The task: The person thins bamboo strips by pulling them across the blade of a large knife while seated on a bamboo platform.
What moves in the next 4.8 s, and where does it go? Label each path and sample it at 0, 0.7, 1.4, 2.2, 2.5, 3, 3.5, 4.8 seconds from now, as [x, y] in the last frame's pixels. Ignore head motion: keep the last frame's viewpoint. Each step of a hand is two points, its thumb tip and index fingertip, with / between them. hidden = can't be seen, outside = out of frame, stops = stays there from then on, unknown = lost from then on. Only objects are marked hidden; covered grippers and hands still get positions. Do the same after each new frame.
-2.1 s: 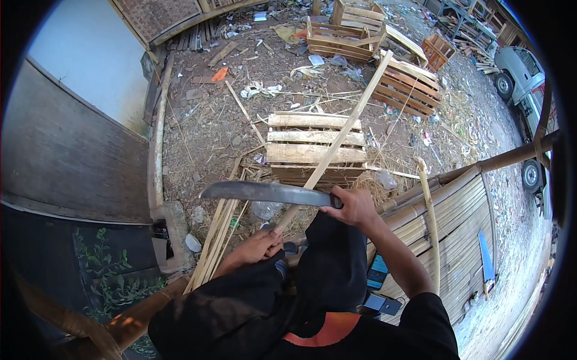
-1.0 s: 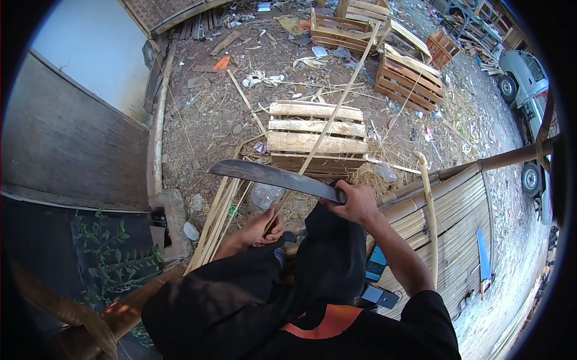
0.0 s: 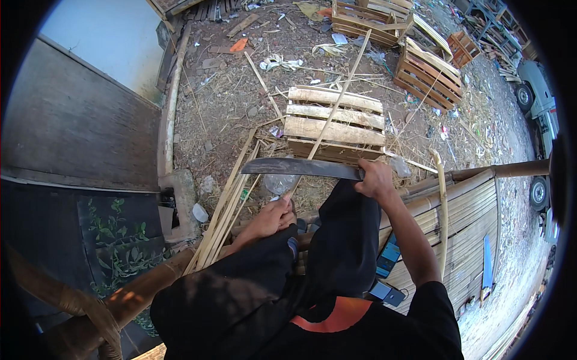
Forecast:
large knife (machete): [307, 167] [309, 150] [352, 100] [352, 113] [283, 114] [313, 106] [286, 134] [317, 140]
long bamboo strip: [328, 122] [340, 125] [335, 127] [349, 127] [335, 110] [343, 113] [329, 128] [326, 154]
left hand: [286, 193]/[285, 213] [294, 201]/[291, 220] [290, 202]/[285, 222] [295, 199]/[294, 209] [299, 171]/[301, 186] [302, 174]/[301, 190] [300, 174]/[302, 192] [301, 199]/[301, 213]
right hand: [356, 184]/[360, 169] [364, 167]/[370, 157] [374, 148]/[383, 147] [327, 147]/[331, 154] [303, 174]/[307, 170] [310, 164]/[312, 168] [329, 178]/[339, 167] [362, 165]/[367, 154]

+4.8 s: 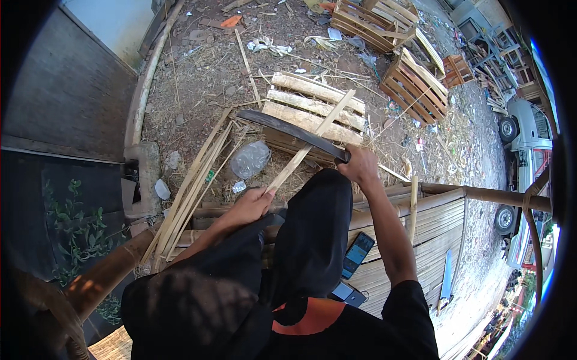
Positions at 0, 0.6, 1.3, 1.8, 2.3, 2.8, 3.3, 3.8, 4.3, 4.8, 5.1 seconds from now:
large knife (machete): [298, 132] [300, 128] [302, 111] [326, 119] [334, 113] [371, 103] [386, 124] [257, 154] [281, 153] [279, 164] [318, 122]
long bamboo strip: [307, 148] [313, 148] [322, 154] [319, 155] [313, 151] [344, 164] [325, 139] [322, 144] [315, 147] [322, 156] [308, 154]
left hand: [274, 192]/[271, 206] [274, 196]/[272, 208] [274, 197]/[268, 216] [277, 197]/[270, 214] [274, 199]/[268, 215] [282, 206]/[272, 222] [277, 184]/[279, 203] [281, 193]/[275, 203] [281, 195]/[273, 199] [283, 199]/[274, 206] [275, 203]/[268, 208]
right hand: [341, 166]/[348, 155] [351, 156]/[358, 148] [334, 165]/[342, 162] [361, 161]/[370, 157] [365, 159]/[374, 155] [381, 149]/[388, 156] [364, 163]/[368, 167] [322, 183]/[326, 166] [339, 171]/[345, 158] [332, 174]/[340, 161] [361, 153]/[368, 148]

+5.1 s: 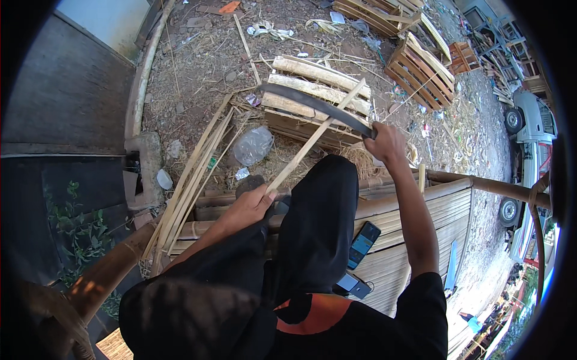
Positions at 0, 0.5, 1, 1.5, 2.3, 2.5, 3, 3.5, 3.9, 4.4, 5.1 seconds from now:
large knife (machete): [322, 106] [363, 120] [275, 130] [315, 113] [305, 132] [290, 125] [282, 130] [273, 144] [278, 134] [274, 141] [320, 100]
long bamboo strip: [312, 140] [328, 127] [326, 129] [315, 133] [318, 135] [308, 129] [316, 136] [317, 139] [307, 133] [314, 137] [310, 140]
left hand: [277, 193]/[270, 197] [284, 182]/[280, 188] [284, 181]/[279, 187] [277, 184]/[274, 191] [278, 187]/[273, 194] [274, 182]/[268, 192] [274, 186]/[269, 196] stops
right hand: [367, 139]/[375, 134] [363, 146]/[358, 154] [331, 166]/[337, 156] [363, 149]/[367, 139] [356, 158]/[358, 148] [342, 159]/[346, 149] [343, 155]/[346, 145] [338, 160]/[339, 150] [335, 165]/[338, 154] [339, 156]/[340, 149] [359, 139]/[362, 136]

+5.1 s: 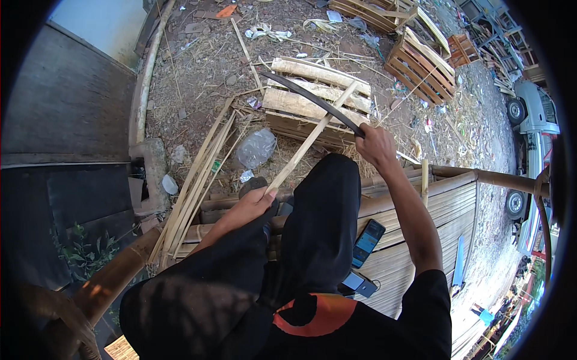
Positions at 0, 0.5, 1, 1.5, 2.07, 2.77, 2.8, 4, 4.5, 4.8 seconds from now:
large knife (machete): [317, 101] [316, 103] [299, 120] [305, 128] [374, 116] [321, 113] [308, 121] [295, 142] [328, 124] [317, 128]
left hand: [274, 191]/[272, 202] [275, 195]/[274, 205] [274, 192]/[270, 205] [274, 194]/[269, 207] [269, 187]/[267, 203] [275, 189]/[270, 200] [274, 190]/[269, 199] [271, 183]/[264, 187] stops
right hand: [359, 138]/[361, 134] [365, 142]/[366, 137] [358, 141]/[360, 138] [364, 139]/[367, 137] [371, 134]/[369, 144] [331, 129]/[334, 148] [327, 133]/[331, 151] [309, 148]/[313, 168] [322, 135]/[321, 153] [315, 142]/[316, 159]

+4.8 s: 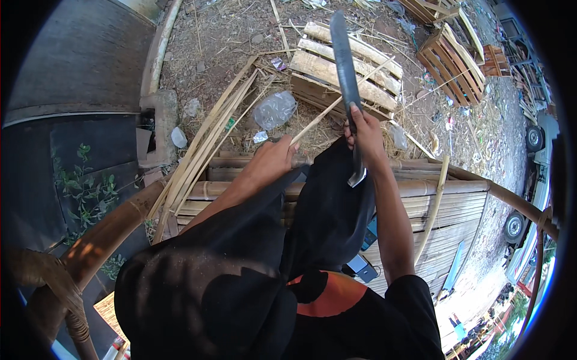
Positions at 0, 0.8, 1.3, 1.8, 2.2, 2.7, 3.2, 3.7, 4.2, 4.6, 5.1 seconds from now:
large knife (machete): [351, 97] [383, 77] [414, 83] [367, 87] [358, 84] [395, 84] [379, 92] [389, 90] [386, 104] [385, 103] [411, 94]
long bamboo strip: [334, 105] [351, 101] [369, 98] [343, 86] [348, 91] [351, 96] [349, 98] [346, 96] [345, 107] [348, 116] [358, 115]
left hand: [297, 147]/[288, 150] [300, 155]/[293, 156] [297, 148]/[290, 146] [284, 145]/[277, 144] [286, 144]/[279, 143] [289, 146]/[281, 145] [297, 148]/[287, 149] [299, 152]/[285, 159] [295, 159]/[285, 167] [293, 165]/[282, 174] [296, 165]/[284, 175]
right hand: [347, 111]/[344, 130] [367, 82]/[369, 94] [411, 90]/[401, 105] [379, 97]/[375, 117] [367, 95]/[363, 113] [392, 89]/[385, 107] [382, 99]/[376, 117] [394, 97]/[387, 114] [392, 110]/[392, 127] [394, 114]/[391, 130] [405, 101]/[399, 118]

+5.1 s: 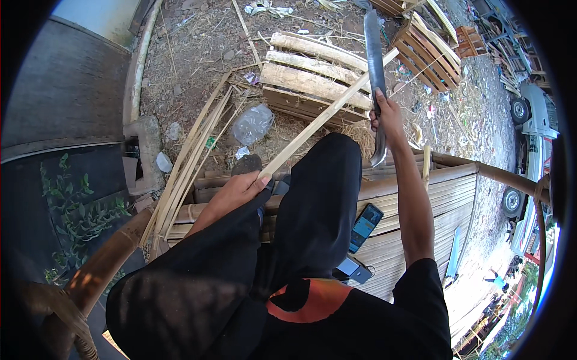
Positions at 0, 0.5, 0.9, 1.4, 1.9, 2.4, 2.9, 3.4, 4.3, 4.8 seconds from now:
large knife (machete): [378, 87] [319, 109] [319, 101] [303, 115] [337, 87] [371, 74] [329, 94] [345, 85] [353, 72] [337, 80]
long bamboo strip: [323, 118] [308, 116] [304, 107] [311, 118] [309, 104] [321, 111] [306, 111] [315, 115] [310, 107] [310, 106]
left hand: [267, 177]/[258, 188] [263, 174]/[258, 182] [264, 168]/[257, 176] [263, 174]/[258, 188] [260, 172]/[256, 190] [264, 175]/[259, 192] [259, 176]/[256, 193] [259, 178]/[256, 197] [255, 177]/[252, 196] [256, 171]/[253, 192]
right hand: [372, 95]/[369, 114] [333, 117]/[335, 135] [330, 109]/[332, 129] [319, 123]/[323, 141] [341, 99]/[338, 116] [364, 82]/[360, 102] [341, 102]/[341, 121] [351, 97]/[351, 116] [350, 83]/[344, 103] [336, 94]/[334, 114]

